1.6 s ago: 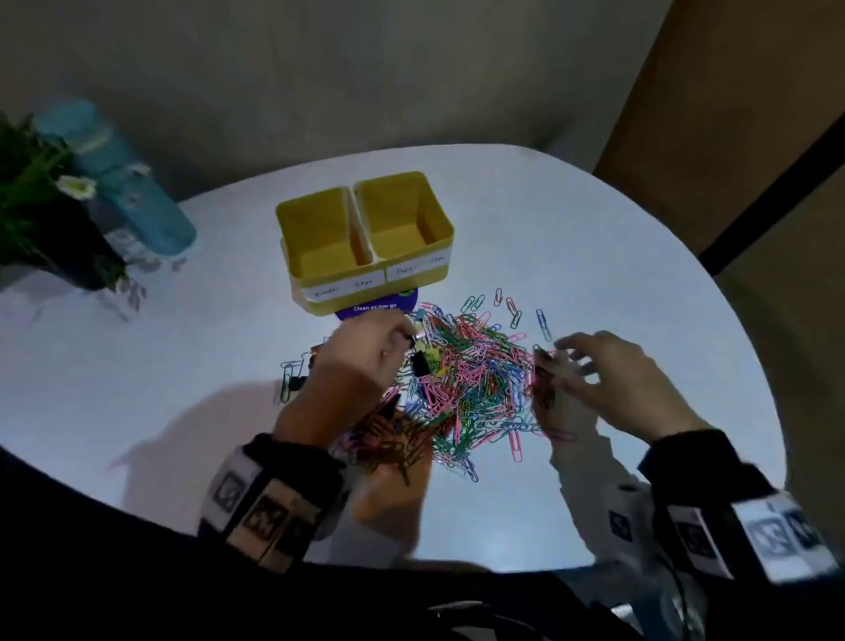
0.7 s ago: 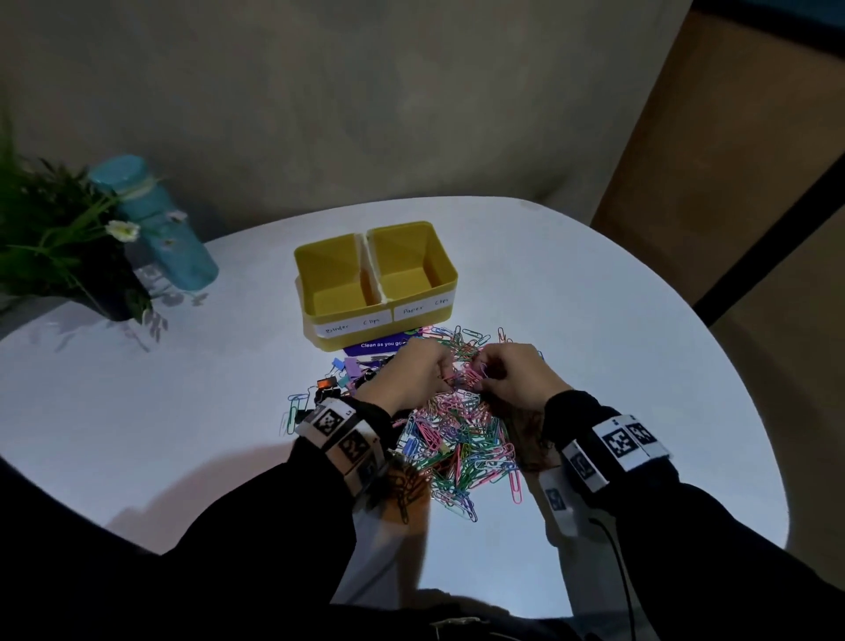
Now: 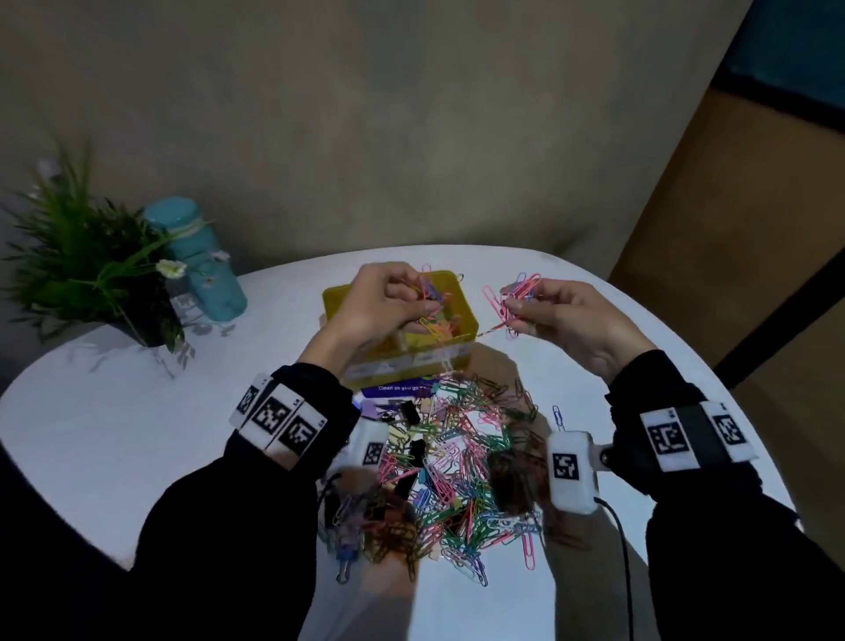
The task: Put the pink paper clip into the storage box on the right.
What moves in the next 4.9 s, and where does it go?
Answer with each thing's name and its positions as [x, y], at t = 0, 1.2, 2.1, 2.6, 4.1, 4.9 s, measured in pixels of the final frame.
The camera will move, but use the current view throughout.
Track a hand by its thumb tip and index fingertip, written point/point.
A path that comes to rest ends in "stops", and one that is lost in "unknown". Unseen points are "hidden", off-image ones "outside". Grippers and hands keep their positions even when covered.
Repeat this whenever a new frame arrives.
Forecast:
bunch of pink paper clips: [512, 301] [437, 327] [437, 327] [437, 327] hidden hidden
bunch of mostly green paper clips: hidden hidden [486, 419] [505, 370] [426, 332] hidden
small bunch of pink paper clips: hidden hidden [462, 420] [449, 361] hidden hidden
bunch of pink and white paper clips: hidden hidden hidden hidden [494, 443] [500, 389]
small bunch of pink paper clips: hidden hidden hidden hidden [470, 444] [439, 378]
left hand: [432, 308]/[425, 295] [450, 396]/[461, 391] [465, 440]/[457, 418] [455, 370]/[452, 367] [481, 473]/[460, 432] [444, 398]/[427, 391]
right hand: [510, 307]/[504, 299] [499, 359]/[495, 357] [483, 437]/[481, 419] [502, 376]/[500, 370] [499, 469]/[503, 423] [503, 391]/[499, 386]

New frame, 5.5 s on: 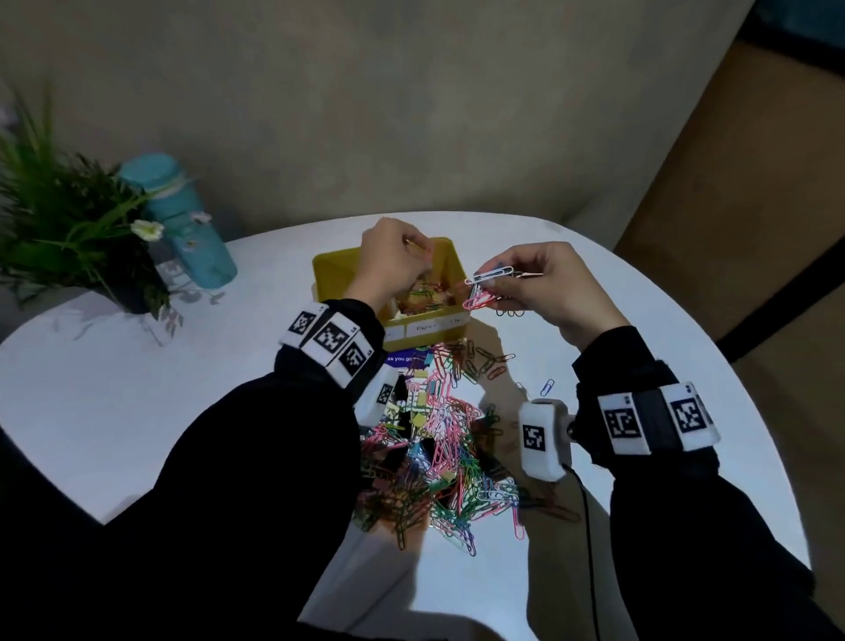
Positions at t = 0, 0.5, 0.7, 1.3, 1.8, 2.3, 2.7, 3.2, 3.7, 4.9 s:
bunch of pink and white paper clips: [486, 287] [423, 289] hidden hidden hidden hidden hidden hidden hidden hidden
bunch of pink and green paper clips: hidden hidden hidden hidden hidden [474, 414] [482, 404] [472, 290] [420, 302] hidden
small bunch of pink paper clips: hidden hidden hidden hidden hidden [458, 411] [450, 394] [444, 389] [445, 354] hidden
left hand: [434, 261]/[436, 252] [395, 266]/[411, 263] [408, 301]/[424, 300] [445, 384]/[450, 376] [450, 408]/[455, 397] [459, 435]/[451, 402] [444, 409]/[440, 399] [438, 401]/[439, 390] [435, 366]/[440, 356] [457, 467]/[462, 419]
right hand: [485, 282]/[480, 278] [439, 278]/[429, 256] [457, 270]/[445, 251] [491, 368]/[467, 354] [510, 428]/[475, 411] [466, 433]/[477, 406] [488, 412]/[500, 417] [485, 292]/[478, 286] [472, 268]/[465, 255] [470, 483]/[479, 425]

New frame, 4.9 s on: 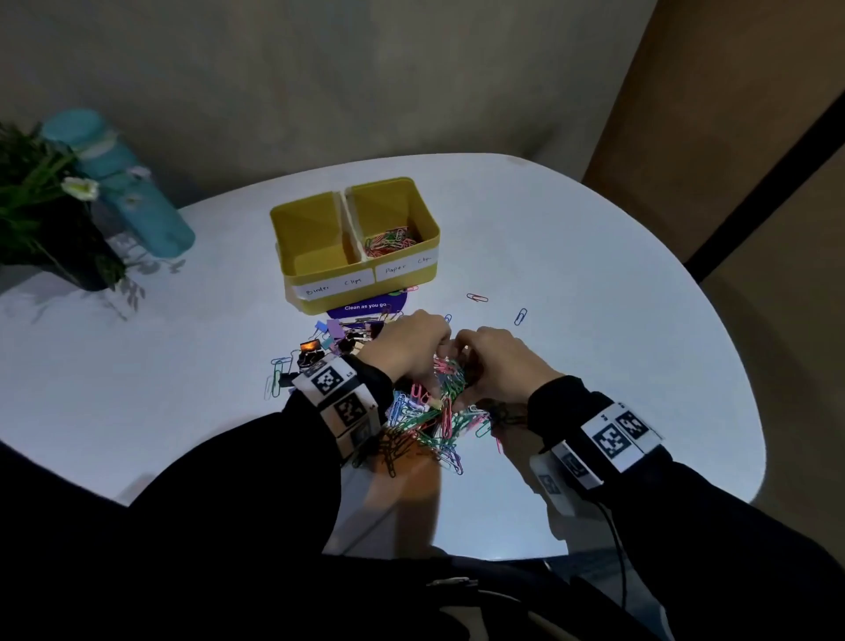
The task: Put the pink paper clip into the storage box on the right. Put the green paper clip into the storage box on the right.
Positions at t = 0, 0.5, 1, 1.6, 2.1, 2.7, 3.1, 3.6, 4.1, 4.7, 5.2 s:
bunch of pink paper clips: [438, 362] [429, 343] [406, 295] [382, 209] hidden hidden hidden hidden hidden hidden hidden
bunch of mostly green paper clips: [454, 370] [464, 346] [451, 350] [460, 224] [395, 213] [387, 241] hidden hidden hidden hidden hidden
bunch of green and pink paper clips: hidden hidden hidden hidden hidden hidden hidden [446, 367] [426, 339] [409, 255] [379, 157]
bunch of multicolored paper clips: hidden hidden hidden hidden hidden hidden hidden [462, 370] [450, 347] [440, 262] [401, 164]
left hand: [439, 398]/[440, 354] [438, 362]/[428, 352] [422, 298]/[416, 291] [391, 211]/[385, 202] [335, 218]/[361, 209] [446, 344]/[446, 317] [474, 416]/[457, 353] [452, 390]/[436, 355] [433, 356]/[419, 352] [409, 273]/[401, 260] [379, 171]/[379, 159]
right hand: [453, 411]/[457, 357] [474, 355]/[484, 358] [448, 388]/[446, 345] [450, 236]/[449, 228] [393, 188]/[395, 189] [519, 308]/[520, 312] [510, 377]/[505, 353] [465, 405]/[466, 351] [449, 358]/[454, 354] [439, 271]/[437, 264] [402, 180]/[398, 173]

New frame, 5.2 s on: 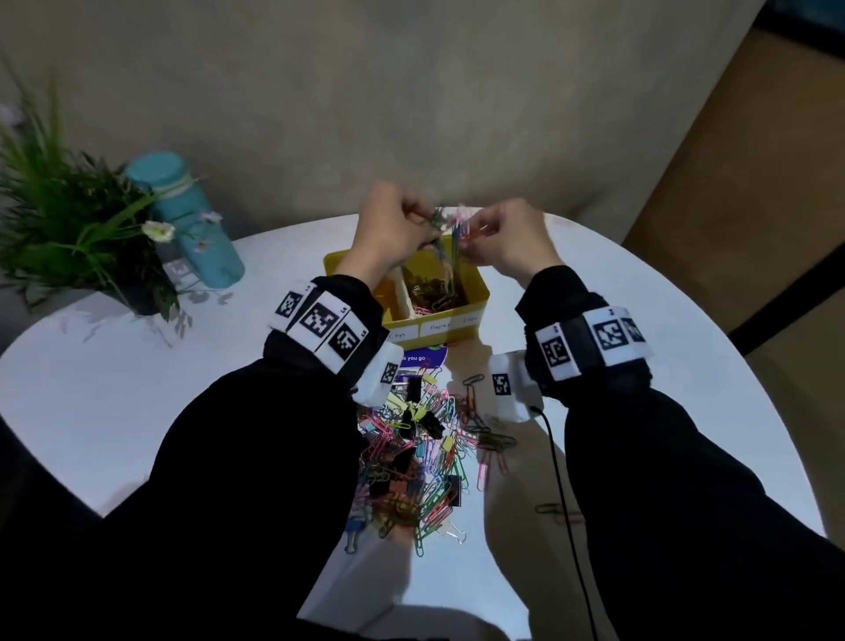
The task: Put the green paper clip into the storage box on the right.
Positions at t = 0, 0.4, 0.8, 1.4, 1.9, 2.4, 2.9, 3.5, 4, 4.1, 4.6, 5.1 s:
bunch of multicolored paper clips: [461, 231] [434, 295] hidden hidden hidden hidden hidden hidden hidden hidden hidden hidden
red paper clip: [518, 361] [517, 361] [517, 361] [493, 388] hidden hidden hidden hidden hidden hidden hidden hidden
black binder clip: hidden hidden [432, 427] [432, 427] [432, 427] [450, 413] [484, 421] stops
bunch of pale pink paper clips: hidden hidden hidden hidden hidden hidden hidden [435, 387] [430, 305] [433, 286] hidden hidden
bunch of pink and blue paper clips: hidden hidden hidden hidden hidden hidden hidden [463, 433] [470, 435] [475, 429] [496, 301] hidden
left hand: [437, 235]/[440, 225] [428, 258]/[440, 252] [452, 359]/[456, 361] [438, 417]/[420, 398] [443, 419]/[433, 409] [454, 385]/[445, 379] [445, 443]/[447, 394] [441, 401]/[436, 397] [435, 301]/[438, 291] [438, 278]/[440, 272] [428, 246]/[443, 249] [360, 376]/[368, 375]
right hand: [459, 244]/[456, 238] [487, 258]/[472, 244] [521, 351]/[515, 348] [495, 442]/[490, 387] [456, 435]/[461, 407] [500, 387]/[495, 386] [518, 422]/[516, 431] [459, 455]/[463, 419] [475, 440]/[477, 432] [481, 427]/[479, 424] [493, 300]/[490, 294] [453, 287]/[446, 285]

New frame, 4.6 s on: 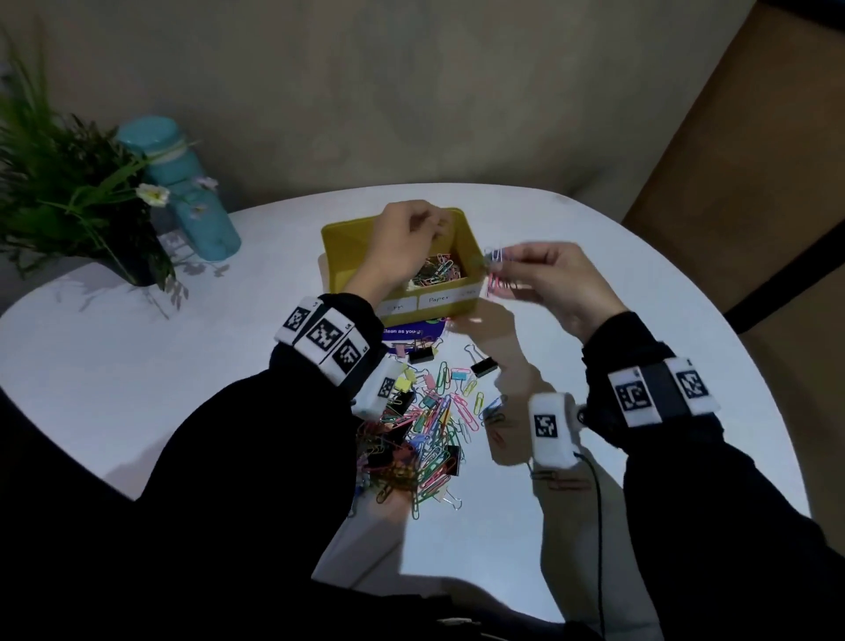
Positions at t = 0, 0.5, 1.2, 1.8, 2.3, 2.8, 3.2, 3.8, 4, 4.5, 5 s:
bunch of pink and red paper clips: hidden hidden [391, 389] [398, 368] [399, 355] [407, 327] [413, 356] [400, 350] [393, 346] [434, 243] [434, 272]
cluster of pastel binder clips and paper clips: hidden hidden hidden [455, 384] [449, 388] [422, 395] [455, 371] [484, 365] stops
small bunch of pink paper clips: hidden hidden hidden hidden hidden hidden hidden [439, 407] [438, 400] [474, 352] [469, 211]
left hand: [428, 216]/[443, 220] [360, 345]/[367, 345] [393, 400]/[387, 405] [394, 377]/[404, 364] [394, 362]/[408, 349] [399, 322]/[409, 305] [439, 384]/[420, 380] [410, 362]/[406, 360] [402, 356]/[400, 356] [445, 246]/[437, 235] [415, 215]/[426, 218]
right hand: [493, 270]/[490, 264] [453, 257]/[446, 257] [478, 389]/[468, 379] [454, 397]/[457, 382] [452, 371]/[449, 384] [413, 401]/[410, 398] [440, 343]/[436, 360] [429, 436]/[444, 392] [443, 412]/[447, 402] [485, 367]/[477, 363] [469, 229]/[467, 228]

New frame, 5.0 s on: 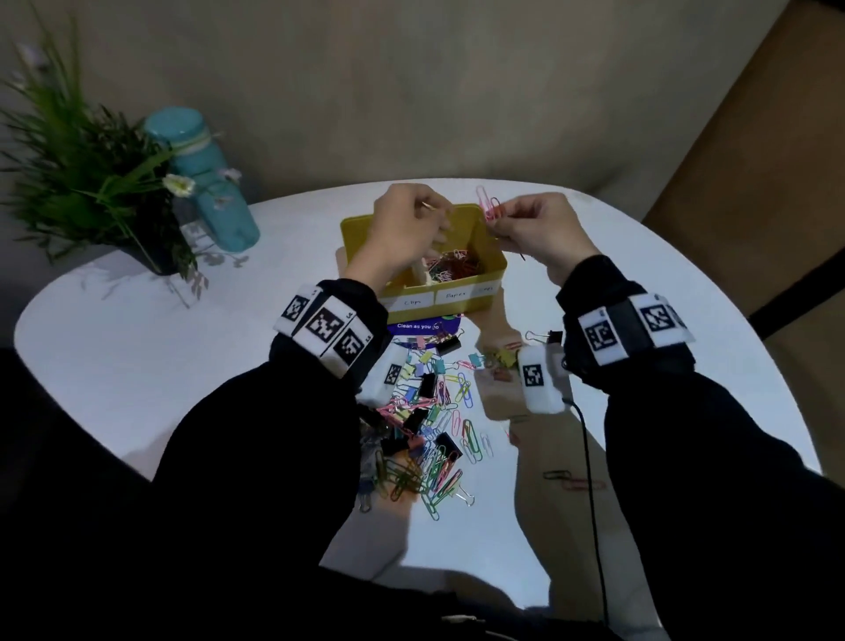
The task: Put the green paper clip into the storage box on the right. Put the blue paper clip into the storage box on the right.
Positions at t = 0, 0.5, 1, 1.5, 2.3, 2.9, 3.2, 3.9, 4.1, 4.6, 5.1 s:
small bunch of pink paper clips: [490, 206] [451, 268] hidden hidden hidden hidden hidden hidden hidden hidden hidden
small bunch of pink paper clips: hidden hidden [406, 401] [411, 369] [422, 403] [419, 367] [403, 386] [408, 422] [409, 419] [380, 402] [392, 415]
bunch of mostly green paper clips: hidden hidden hidden hidden [461, 403] [487, 370] [461, 389] [440, 454] [438, 467] [453, 435] [466, 399]
left hand: [435, 209]/[447, 212] [383, 407]/[389, 390] [406, 415]/[401, 393] [421, 382]/[401, 375] [425, 424]/[421, 399] [425, 378]/[421, 376] [401, 386]/[396, 400] [414, 439]/[422, 403] [416, 425]/[419, 413] [381, 403]/[385, 408] [387, 421]/[381, 422]
right hand: [489, 224]/[487, 223] [440, 356]/[429, 355] [459, 427]/[472, 380] [479, 386]/[489, 386] [456, 428]/[453, 386] [489, 379]/[491, 381] [468, 390]/[472, 399] [442, 495]/[450, 456] [442, 508]/[435, 462] [470, 446]/[454, 425] [488, 410]/[490, 402]

